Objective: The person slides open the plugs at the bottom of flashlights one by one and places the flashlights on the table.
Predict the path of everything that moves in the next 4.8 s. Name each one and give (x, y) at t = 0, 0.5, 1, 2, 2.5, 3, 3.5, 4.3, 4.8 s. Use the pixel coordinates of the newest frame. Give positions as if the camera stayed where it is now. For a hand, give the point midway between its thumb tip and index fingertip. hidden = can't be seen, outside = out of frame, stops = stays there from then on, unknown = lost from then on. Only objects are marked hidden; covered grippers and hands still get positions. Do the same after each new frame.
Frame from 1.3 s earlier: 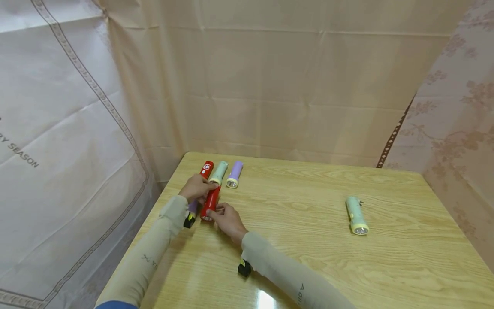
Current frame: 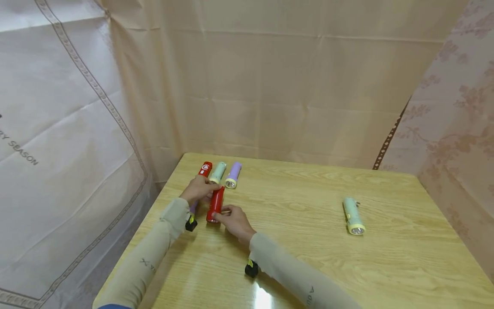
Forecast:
plain red flashlight: (216, 204) (223, 206) (231, 208) (241, 209) (248, 208) (256, 209) (264, 211) (272, 212) (275, 213)
left hand: (219, 188) (226, 189) (234, 192) (245, 192) (251, 191) (259, 192) (266, 193) (274, 194) (277, 195)
right hand: (216, 213) (224, 214) (231, 217) (241, 218) (248, 218) (256, 219) (264, 221) (273, 221) (276, 222)

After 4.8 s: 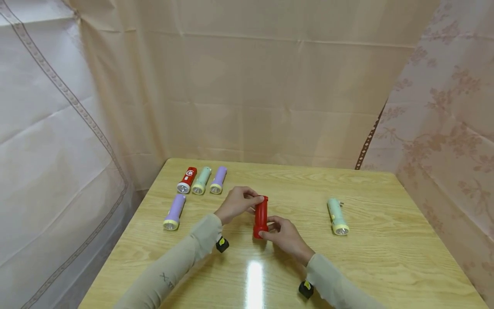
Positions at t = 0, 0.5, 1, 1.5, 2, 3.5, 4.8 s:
left hand: (263, 199) (264, 201) (264, 201) (265, 201) (267, 204) (265, 217) (264, 212)

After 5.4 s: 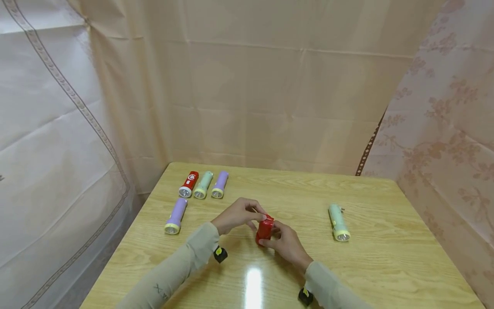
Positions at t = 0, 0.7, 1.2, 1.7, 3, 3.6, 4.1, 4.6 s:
left hand: (266, 217) (267, 217) (268, 218) (268, 218) (265, 208) (262, 207) (261, 206) (265, 205)

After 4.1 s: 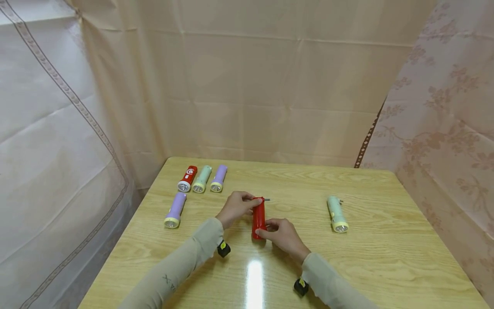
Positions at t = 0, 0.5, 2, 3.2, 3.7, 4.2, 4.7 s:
plain red flashlight: (259, 219) (262, 217) (292, 211) (308, 212) (309, 212) stops
left hand: (260, 200) (264, 199) (294, 195) (308, 195) stops
right hand: (259, 228) (263, 227) (295, 221) (312, 220) (313, 220) (315, 219) (317, 218)

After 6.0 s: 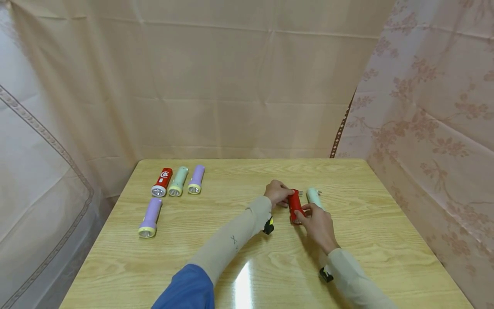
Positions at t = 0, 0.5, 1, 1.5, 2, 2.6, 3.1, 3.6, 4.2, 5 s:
left hand: (293, 192) (294, 193) (289, 194) (279, 195) (268, 202) (253, 215) (243, 222) (241, 223) (225, 213) (192, 196)
right hand: (300, 210) (302, 208) (302, 205) (300, 204) (295, 207) (281, 218) (276, 229) (273, 232) (264, 229) (235, 227)

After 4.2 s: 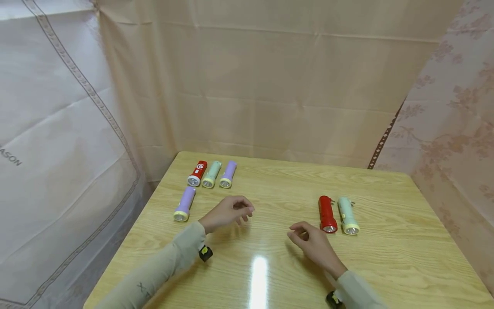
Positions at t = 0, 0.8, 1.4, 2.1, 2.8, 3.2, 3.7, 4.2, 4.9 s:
left hand: (253, 209) (223, 189) (200, 180) (182, 182) (183, 187) (189, 190) stops
right hand: (290, 231) (261, 225) (239, 223) (215, 219) (194, 214) (190, 213) stops

